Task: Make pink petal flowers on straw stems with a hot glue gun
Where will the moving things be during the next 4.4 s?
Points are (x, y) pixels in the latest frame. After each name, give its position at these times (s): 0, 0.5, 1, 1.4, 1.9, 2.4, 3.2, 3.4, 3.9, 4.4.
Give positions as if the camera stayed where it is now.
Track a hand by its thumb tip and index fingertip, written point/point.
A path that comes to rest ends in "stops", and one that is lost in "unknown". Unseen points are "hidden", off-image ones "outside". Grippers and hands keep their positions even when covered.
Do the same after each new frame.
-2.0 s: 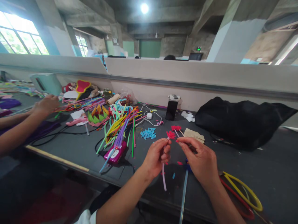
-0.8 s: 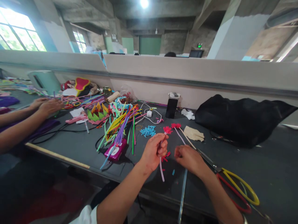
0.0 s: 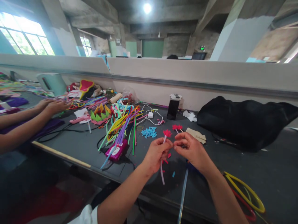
pink petal flower on a straw stem: (165, 141) (162, 139) (166, 142) (168, 142) (170, 143) (170, 143) (168, 142) (170, 142) stops
left hand: (174, 144)/(171, 146) (171, 141)/(166, 144) (168, 138)/(169, 143) (170, 139)/(171, 144) (172, 140)/(171, 146) (172, 142)/(171, 147) (170, 138)/(171, 143) (171, 139)/(169, 144) (172, 140)/(170, 146) (175, 142)/(174, 145)
right hand: (174, 146)/(175, 140) (172, 143)/(170, 142) (178, 137)/(176, 138) (178, 139)/(176, 140) (178, 139)/(177, 141) (178, 139)/(177, 141) (183, 137)/(182, 136) (182, 138)/(180, 137) (178, 139)/(176, 137) (180, 138)/(177, 138)

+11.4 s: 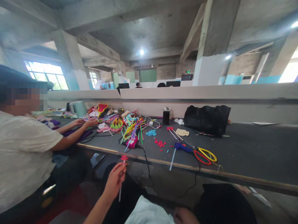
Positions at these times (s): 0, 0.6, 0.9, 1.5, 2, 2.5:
pink petal flower on a straw stem: (123, 166) (129, 168) (145, 152) (156, 152) stops
blue hot glue gun: (183, 147) (182, 147) (180, 144) (202, 170) (192, 168) (192, 168)
left hand: (126, 165)/(125, 165) (130, 167)/(131, 168) (147, 153)/(148, 153) (159, 150)/(159, 154) (161, 151)/(160, 156) (162, 152)/(161, 157)

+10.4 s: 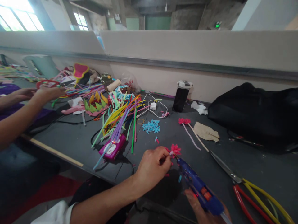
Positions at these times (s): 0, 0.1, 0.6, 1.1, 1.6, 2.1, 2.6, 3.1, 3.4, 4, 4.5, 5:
pink petal flower on a straw stem: (171, 154) (171, 154) (171, 154) (172, 154) (164, 149) (159, 145) (160, 142) (163, 145) (165, 149) (168, 151) stops
blue hot glue gun: (199, 186) (199, 186) (199, 186) (203, 183) (207, 181) (212, 187) (207, 188) (198, 192) stops
small pink petal: hidden hidden hidden hidden (187, 170) (187, 170) (185, 167) (181, 162) (179, 158) (172, 149) hidden hidden
left hand: (168, 158)/(170, 163) (168, 159)/(170, 164) (168, 158)/(170, 163) (173, 156)/(170, 160) (167, 148)/(167, 151) (162, 144)/(161, 145) (162, 142)/(162, 145) (163, 143)/(167, 148) (167, 148)/(167, 152) (170, 152)/(168, 155) (172, 153)/(171, 154) (172, 154)/(172, 155)

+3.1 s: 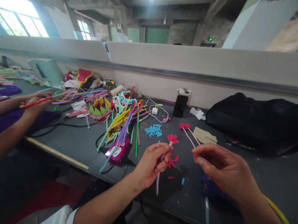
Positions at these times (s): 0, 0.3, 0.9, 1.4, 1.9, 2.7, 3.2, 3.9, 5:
pink petal flower on a straw stem: (169, 147) (172, 150) (174, 152) stops
small pink petal: (186, 163) (184, 159) (179, 149) hidden hidden hidden hidden hidden hidden
left hand: (170, 145)/(173, 149) (174, 149)/(173, 153) (176, 153)/(174, 156) (178, 154)/(177, 155) (178, 155)/(177, 156) (174, 151)/(174, 156) (177, 154)/(176, 158) (178, 154)/(176, 158) (176, 152)/(174, 158)
right hand: (197, 159)/(193, 154) (193, 152)/(190, 147) (186, 151)/(183, 149) (185, 149)/(183, 149) (183, 149)/(183, 149) (189, 148)/(186, 144) (182, 151)/(180, 146) (184, 149)/(183, 149) (188, 148)/(187, 141)

